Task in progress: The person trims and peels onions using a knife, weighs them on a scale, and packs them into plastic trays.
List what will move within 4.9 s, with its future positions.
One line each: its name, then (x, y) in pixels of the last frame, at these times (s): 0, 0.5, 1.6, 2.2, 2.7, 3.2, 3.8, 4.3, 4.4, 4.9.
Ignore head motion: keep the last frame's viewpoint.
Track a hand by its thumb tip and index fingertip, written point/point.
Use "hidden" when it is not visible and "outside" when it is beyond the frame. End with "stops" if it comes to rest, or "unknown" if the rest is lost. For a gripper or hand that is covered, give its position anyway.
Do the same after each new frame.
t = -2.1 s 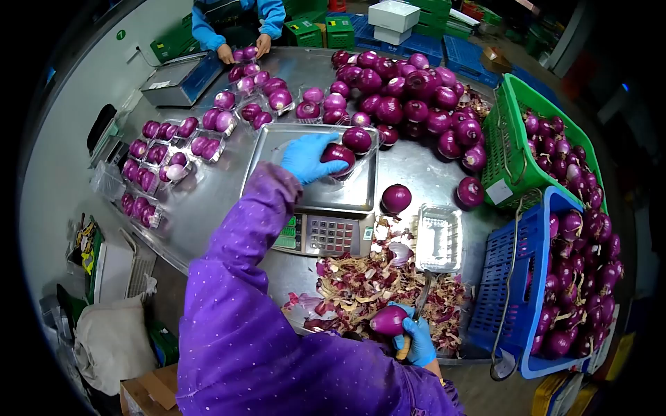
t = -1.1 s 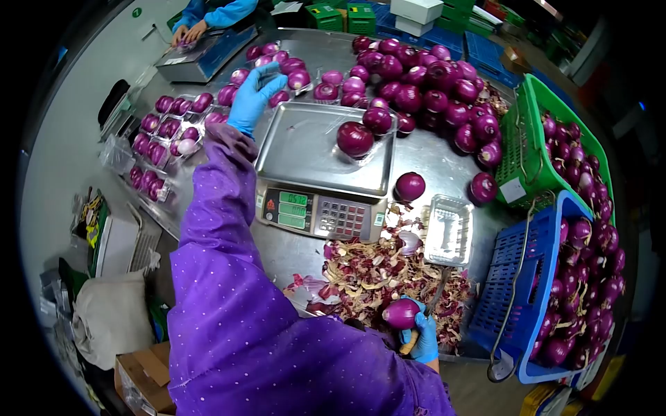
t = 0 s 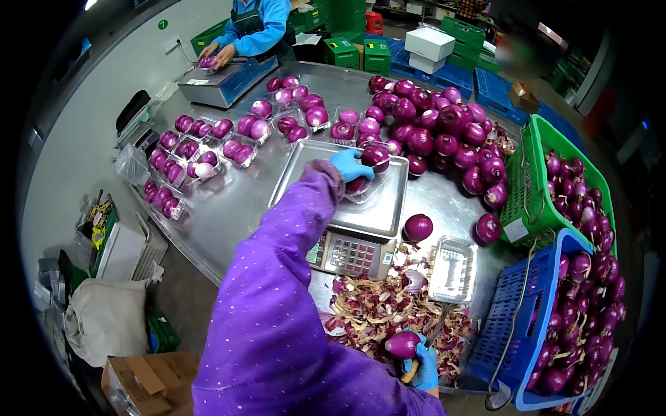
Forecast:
curved knife with wooden handle: (426, 347) (415, 337) (444, 366) (436, 355) (443, 358) (449, 336) (439, 324) (459, 330) (462, 331) (445, 331)
oval peeled red onion: (403, 345) (389, 340) (422, 360) (413, 353) (420, 353) (423, 336) (412, 325) (427, 337) (430, 339) (416, 335)
large dark red onion: (355, 183) (244, 189) (262, 184) stops
small dark red onion: (375, 158) hidden (267, 164) stops
clear plastic tray: (365, 177) (244, 186) (264, 175) stops
clear plastic tray: (454, 269) (454, 269) (456, 268) (366, 198) (347, 188) stops
round peeled red onion: (418, 227) (418, 227) (418, 227) (418, 227) (418, 211) (418, 188) (376, 188) (350, 189) stops
left hand: (373, 176)/(368, 163) (248, 174)/(246, 174) (448, 300)/(447, 292) (374, 227)/(370, 215) (421, 242)/(433, 226) (421, 208)/(430, 170) (398, 169)/(402, 137) (441, 133)/(441, 145) (441, 135)/(438, 141) (445, 152)/(441, 150)
right hand: (417, 345)/(407, 335) (401, 339)/(395, 329) (436, 364)/(429, 352) (427, 355)/(418, 343) (435, 356)/(428, 344) (437, 338)/(430, 325) (423, 325)/(420, 314) (442, 335)/(440, 327) (443, 336)/(440, 328) (429, 336)/(423, 324)

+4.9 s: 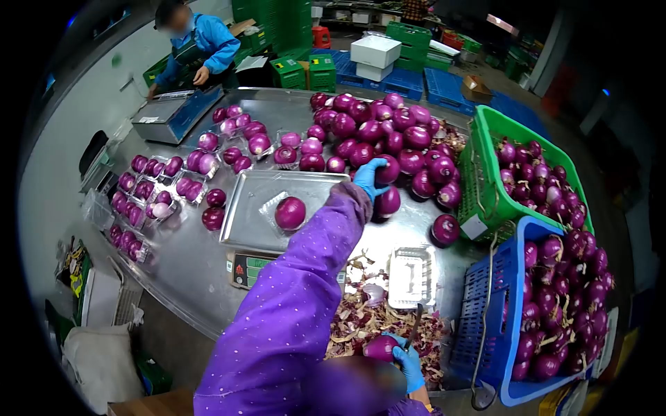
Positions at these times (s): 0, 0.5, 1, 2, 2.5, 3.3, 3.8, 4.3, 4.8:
curved knife with wooden handle: (410, 341) (407, 355) (401, 357) (328, 277) (250, 246) (271, 294) (293, 296) (306, 295) (345, 309)
oval peeled red onion: (381, 348) (381, 358) (375, 361) (307, 275) (238, 264) (266, 318) (286, 322) (296, 322) (325, 328)
clear plastic tray: (286, 213) (286, 213) (286, 213) (281, 212) (205, 234) (190, 273) (195, 209) (202, 176) (215, 155)
round peeled red onion: (290, 213) (290, 213) (290, 213) (289, 214) (216, 234) (197, 271) (203, 209) (210, 176) (221, 179)
peeled purple onion: (384, 170) (306, 171) (268, 198) (272, 201) (194, 231) (178, 267) (187, 207) (194, 175) hidden
left hand: (384, 162)/(382, 160) (314, 184)/(306, 149) (259, 184)/(253, 170) (286, 196)/(280, 172) (208, 224)/(192, 205) (215, 281)/(188, 260) (218, 220)/(196, 198) (223, 185)/(205, 164) (224, 157)/(213, 142)
right hand: (393, 348)/(387, 337) (394, 357)/(387, 346) (387, 359)/(382, 347) (315, 263)/(313, 251) (237, 243)/(240, 247) (263, 304)/(260, 294) (286, 309)/(282, 297) (296, 310)/(295, 298) (332, 319)/(329, 299)

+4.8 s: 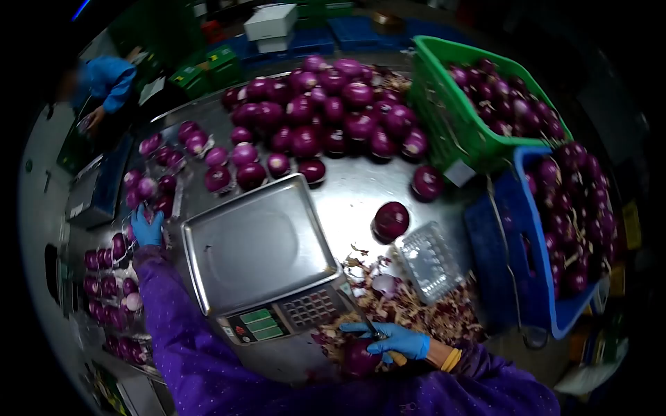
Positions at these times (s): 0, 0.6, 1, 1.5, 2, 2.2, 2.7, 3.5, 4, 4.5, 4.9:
curved knife with wooden handle: (373, 331) (483, 345) (489, 335) (483, 328) (463, 325) (454, 328) (466, 329) (490, 327) (486, 327) stops
oval peeled red onion: (361, 356) (460, 360) (468, 349) (461, 338) (445, 337) (439, 334) (443, 339) stops
clear plastic tray: (149, 218) (160, 268) stops
clear plastic tray: (430, 262) (432, 263) (437, 266) (340, 266) (286, 256) stops
left hand: (159, 214)/(140, 203) (441, 303)/(438, 291) (442, 302)/(436, 298) (362, 291)/(359, 289) (391, 294)/(392, 269) (475, 289)/(481, 263) (548, 292)/(561, 271) (491, 329)/(468, 299) (490, 330)/(478, 307) (497, 338)/(481, 308) (497, 345)/(478, 310)
right hand: (367, 350)/(349, 325) (474, 356)/(462, 342) (480, 347)/(469, 331) (475, 332)/(464, 322) (450, 335)/(447, 325) (442, 340)/(444, 319) (460, 340)/(461, 328) (485, 339)/(484, 330) (487, 336)/(490, 329) (481, 337)/(478, 334) (485, 340)/(487, 333)

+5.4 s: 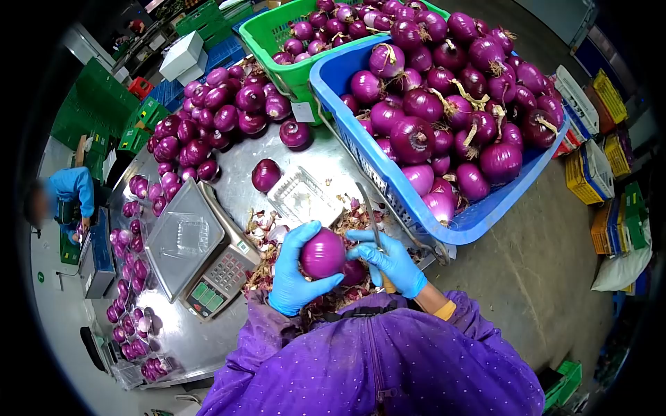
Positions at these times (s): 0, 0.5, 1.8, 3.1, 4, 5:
curved knife with wooden handle: (377, 237) (355, 229) (384, 269) (384, 261) (353, 231) (345, 238)
red onion with dry stem: (322, 253) (316, 258) (174, 239) (175, 229) stops
large dark onion with stem: hidden hidden hidden (363, 91) (332, 233) (322, 234)
left hand: (341, 280)/(315, 226) (323, 265)/(300, 234) (186, 242)/(159, 232) (361, 100)/(352, 66) (328, 230)/(326, 210) (338, 256)/(305, 206)
right hand: (359, 248)/(351, 237) (339, 255)/(351, 226) (375, 274)/(375, 270) (377, 267)/(379, 266) (359, 241)/(363, 236) (350, 249)/(350, 242)

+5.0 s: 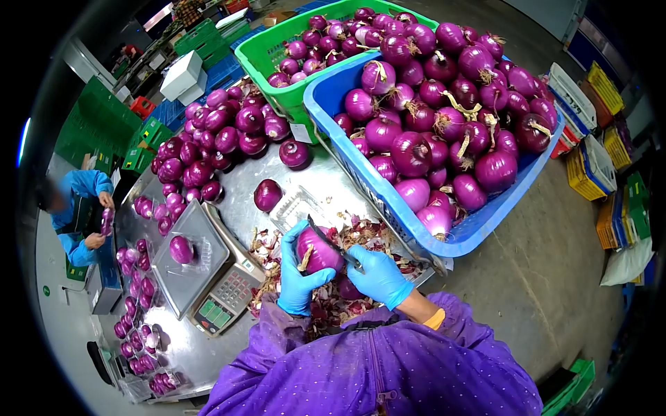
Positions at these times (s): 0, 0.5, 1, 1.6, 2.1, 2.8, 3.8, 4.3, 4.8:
curved knife with wooden handle: (344, 255) (368, 252) (348, 251) (366, 270) (365, 273) (358, 272) (214, 259) (203, 344) (240, 281)
clear plastic tray: (187, 252) (187, 252) (187, 252) (187, 252) (187, 252) (187, 252) (194, 259) (211, 358) (156, 321)
red onion with dry stem: (182, 250) (182, 250) (182, 250) (182, 250) (182, 250) (182, 250) (183, 252) (202, 360) (151, 324)
large dark onion with stem: (321, 252) (314, 251) (297, 252) (281, 258) (190, 262) (188, 254) (211, 256) (220, 356) (159, 316)
left hand: (337, 272)/(304, 225) (337, 276)/(293, 222) (312, 274)/(267, 233) (292, 273)/(251, 242) (186, 262)/(170, 263) (189, 263)/(163, 251) (182, 276)/(175, 270) (204, 370)/(193, 368) (141, 322)/(137, 329)
right hand: (350, 265)/(349, 259) (345, 253)/(344, 235) (332, 257)/(335, 245) (355, 275)/(357, 272) (357, 278)/(355, 279) (348, 278)/(350, 279) (195, 259)/(194, 252) (198, 352)/(195, 342) (237, 286)/(236, 280)

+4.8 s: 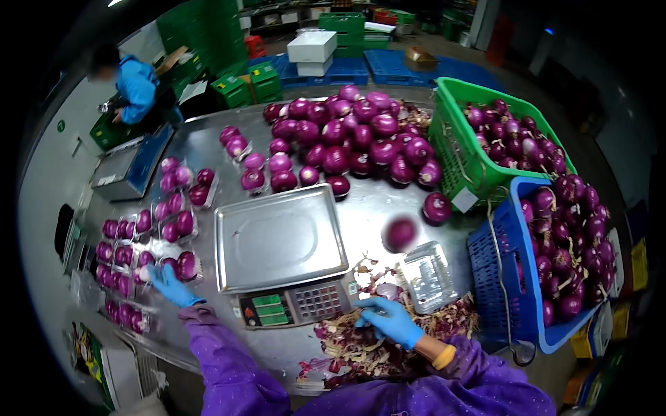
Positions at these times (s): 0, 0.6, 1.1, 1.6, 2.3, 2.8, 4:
curved knife with wooden handle: (366, 309) (466, 330) (473, 329) (461, 340) (469, 344) (486, 331) (462, 346)
clear plastic tray: (429, 278) (427, 275) (430, 278) (316, 255) stops
red onion with dry roots: hidden hidden hidden hidden (568, 192) (509, 263) (468, 331)
left hand: (165, 264)/(151, 264) (431, 309)/(428, 306) (428, 309)/(425, 304) (406, 245)/(393, 213) (565, 207)/(571, 179) (521, 279)/(505, 235) (478, 345)/(465, 313)
right hand: (364, 313)/(357, 304) (461, 332)/(457, 327) (469, 328)/(463, 320) (457, 343)/(451, 337) (468, 351)/(466, 345) (479, 335)/(475, 327) (459, 347)/(457, 345)

